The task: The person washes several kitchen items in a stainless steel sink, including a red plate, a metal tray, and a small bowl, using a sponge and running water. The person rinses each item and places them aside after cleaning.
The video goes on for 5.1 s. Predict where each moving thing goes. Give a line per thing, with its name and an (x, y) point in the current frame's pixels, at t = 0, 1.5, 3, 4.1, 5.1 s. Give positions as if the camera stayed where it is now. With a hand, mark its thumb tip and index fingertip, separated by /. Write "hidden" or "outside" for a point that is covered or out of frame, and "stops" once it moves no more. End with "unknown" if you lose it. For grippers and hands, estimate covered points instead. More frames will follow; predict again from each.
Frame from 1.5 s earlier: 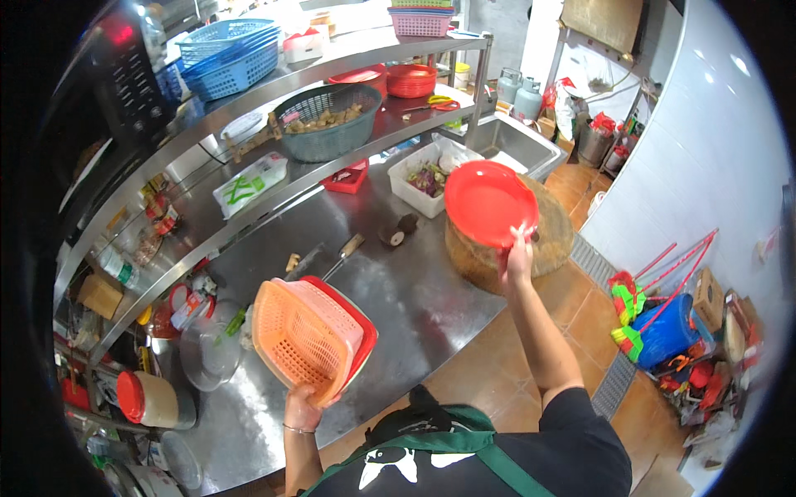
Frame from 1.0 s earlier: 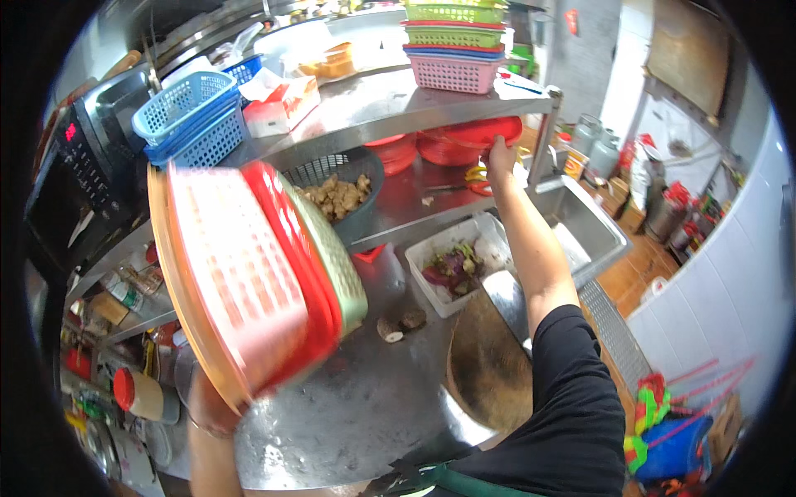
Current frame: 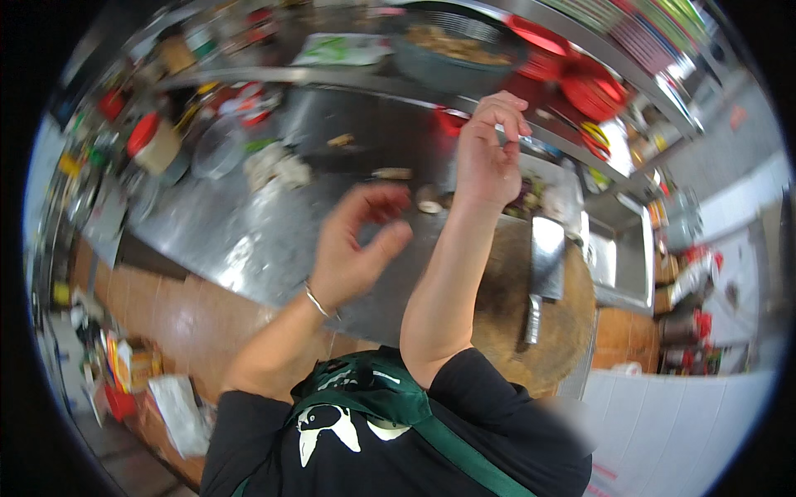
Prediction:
left hand: (404, 231)/(401, 196) (67, 293)/(67, 286) (49, 223)/(52, 220) (60, 185)/(62, 182) (59, 180)/(61, 180)
right hand: (522, 137)/(520, 101) (62, 262)/(55, 272) (50, 203)/(47, 206) (62, 165)/(61, 165) (69, 164)/(72, 163)

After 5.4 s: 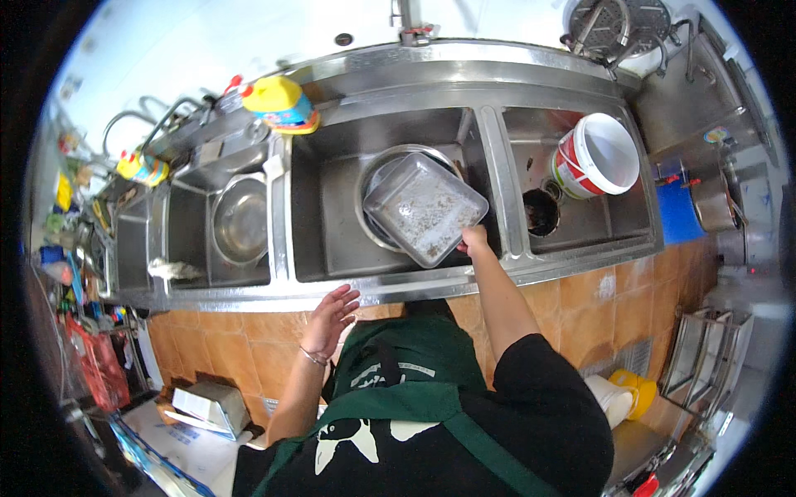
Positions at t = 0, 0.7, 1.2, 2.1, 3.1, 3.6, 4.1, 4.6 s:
rectangular metal tray: (425, 209) (337, 205) (359, 218) (346, 205) (354, 218) (334, 223) (299, 214) (272, 247)
white dishcloth: hidden (422, 195) (427, 201) (388, 189) (430, 202) stops
round steel basin: (408, 199) (408, 199) (408, 199) (408, 199) (408, 199) (408, 199) (408, 199) (413, 214)
left hand: (340, 300)/(347, 287) (315, 248)/(310, 239) (334, 237)/(324, 225) (345, 262)/(335, 248) (346, 274)/(344, 265) (326, 271)/(325, 262) (290, 277)/(293, 265) (265, 315)/(266, 300)
right hand: (456, 223)/(460, 225) (424, 234)/(425, 232) (434, 203)/(433, 194) (423, 179)/(410, 163) (478, 222)/(481, 217) (560, 220)/(558, 216) (488, 227)/(485, 222) (440, 274)/(440, 271)

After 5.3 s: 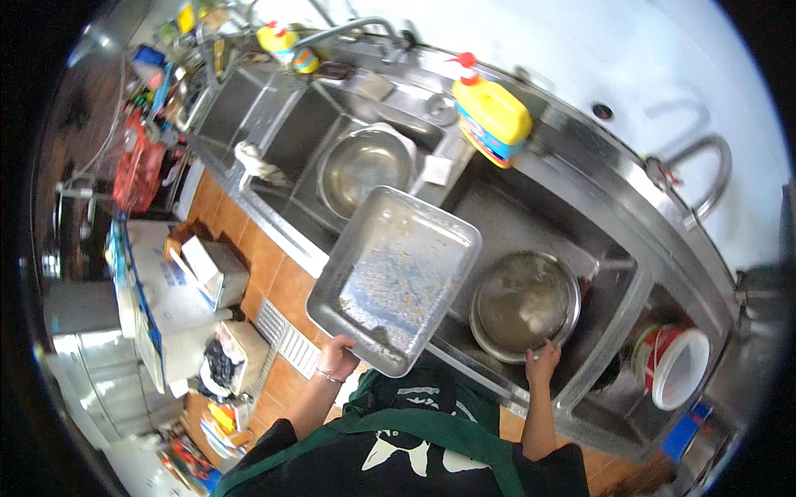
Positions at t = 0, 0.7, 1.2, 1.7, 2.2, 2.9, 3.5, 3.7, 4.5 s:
rectangular metal tray: (394, 280) (310, 239) (282, 226) (312, 226) (445, 267) (472, 256) (468, 249) (469, 259) (464, 253)
steel wool scrubber: hidden (272, 88) (277, 104) (451, 267) (444, 266) (435, 266) (420, 252) (448, 202) (411, 240)
round steel basin: (525, 307) (499, 296) stops
left hand: (350, 340)/(359, 322) (281, 301)/(283, 283) (258, 282)/(256, 266) (260, 264)/(261, 262) (379, 317)/(387, 303) (431, 299)/(424, 278) (435, 298)/(425, 274) (435, 300)/(424, 276) (428, 291)/(418, 267)
right hand: (528, 348)/(546, 339) (369, 171)/(370, 160) (301, 102)/(295, 100) (480, 275)/(498, 271) (532, 281)/(533, 282) (452, 295)/(443, 279) (440, 270)/(433, 249) (455, 237)/(456, 215) (425, 264)/(423, 247)

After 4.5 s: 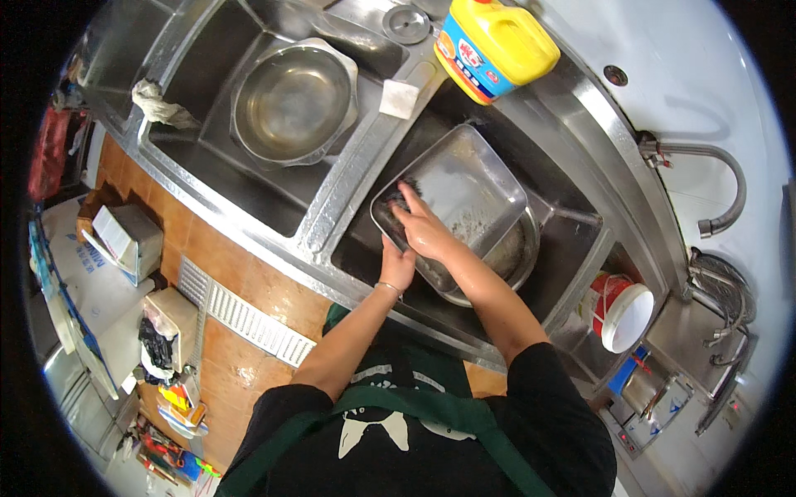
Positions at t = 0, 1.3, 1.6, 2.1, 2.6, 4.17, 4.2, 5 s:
rectangular metal tray: (449, 206) (434, 202) (438, 202) (445, 200) (451, 206) (456, 210) (453, 209) (422, 202)
steel wool scrubber: (403, 196) (473, 201) (491, 190) (448, 250) (434, 262) (426, 213) (430, 217) (501, 239)
left hand: (412, 248)/(395, 221) (387, 244)/(367, 225) (390, 246)/(369, 226) (393, 233)/(389, 220) (399, 225)/(398, 216) (395, 213)/(389, 208) (393, 214)/(386, 210) (382, 237)/(349, 202)
right hand: (404, 218)/(399, 197) (456, 214)/(461, 212) (467, 210)/(475, 190) (443, 247)/(450, 228) (431, 272)/(429, 269) (406, 231)/(395, 218) (411, 237)/(397, 228) (488, 236)/(490, 230)

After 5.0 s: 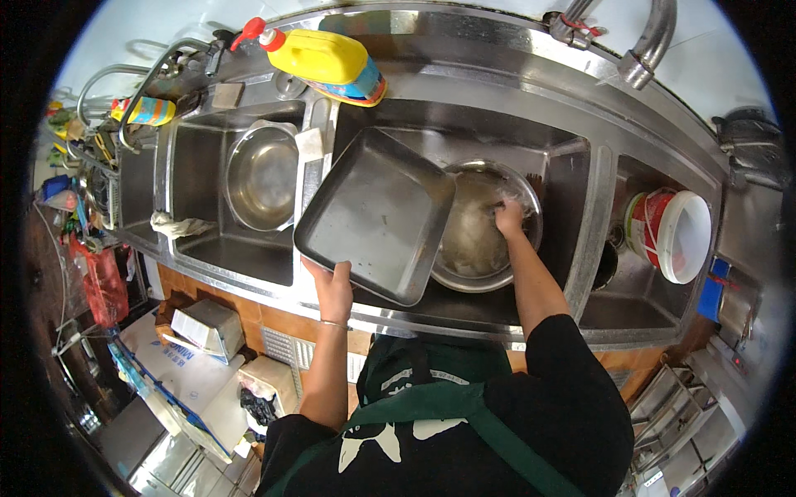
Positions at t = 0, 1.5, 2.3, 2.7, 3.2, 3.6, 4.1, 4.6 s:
rectangular metal tray: (374, 216) (386, 174) (388, 179) (424, 156) (401, 181) (388, 170) (375, 196) (358, 197)
steel wool scrubber: (501, 210) (426, 241) (452, 199) (418, 244) (414, 240) (429, 240) (451, 192) (472, 203)
left hand: (344, 263)/(313, 243) (390, 258)/(365, 235) (391, 264)/(379, 241) (399, 243)/(387, 226) (377, 261)/(366, 233) (377, 243)/(360, 220) (374, 259)/(373, 251) (365, 259)/(356, 244)
right hand: (496, 211)/(498, 204) (421, 231)/(431, 227) (438, 206)/(451, 205) (411, 237)/(413, 233) (413, 223)/(441, 211) (426, 231)/(435, 229) (438, 187)/(455, 171) (470, 199)/(482, 190)

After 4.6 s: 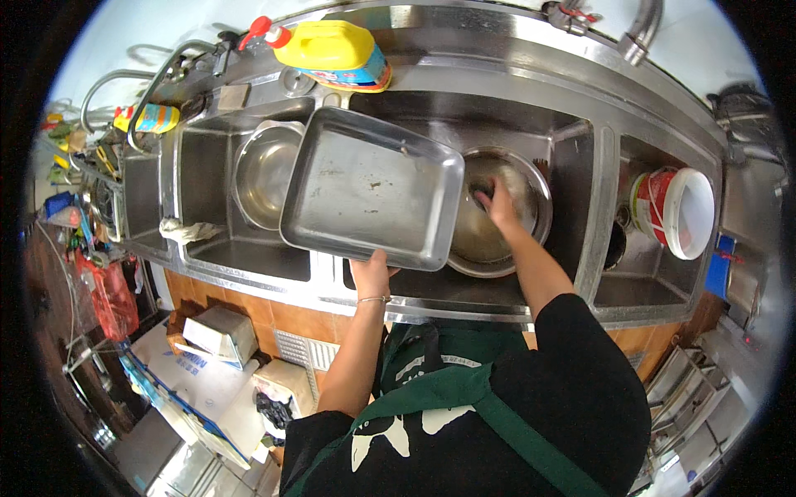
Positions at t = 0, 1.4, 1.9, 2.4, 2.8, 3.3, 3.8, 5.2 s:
rectangular metal tray: (372, 189) (460, 210) (459, 212) (463, 221) (455, 221) (449, 197) (461, 221) (419, 206)
steel wool scrubber: (481, 191) (433, 163) (410, 221) (416, 192) (448, 191) (486, 199) (540, 143) (592, 109)
left hand: (383, 249)/(372, 235) (434, 249)/(424, 231) (428, 251)/(421, 231) (423, 255)/(417, 235) (419, 257)/(412, 238) (416, 237)/(423, 232) (421, 261)/(426, 245) (374, 249)/(363, 223)
right hand: (479, 187)/(491, 178) (419, 186)/(415, 172) (418, 224)/(409, 221) (426, 198)/(422, 194) (439, 204)/(438, 199) (491, 186)/(478, 187) (553, 145)/(543, 130) (496, 217)/(496, 211)

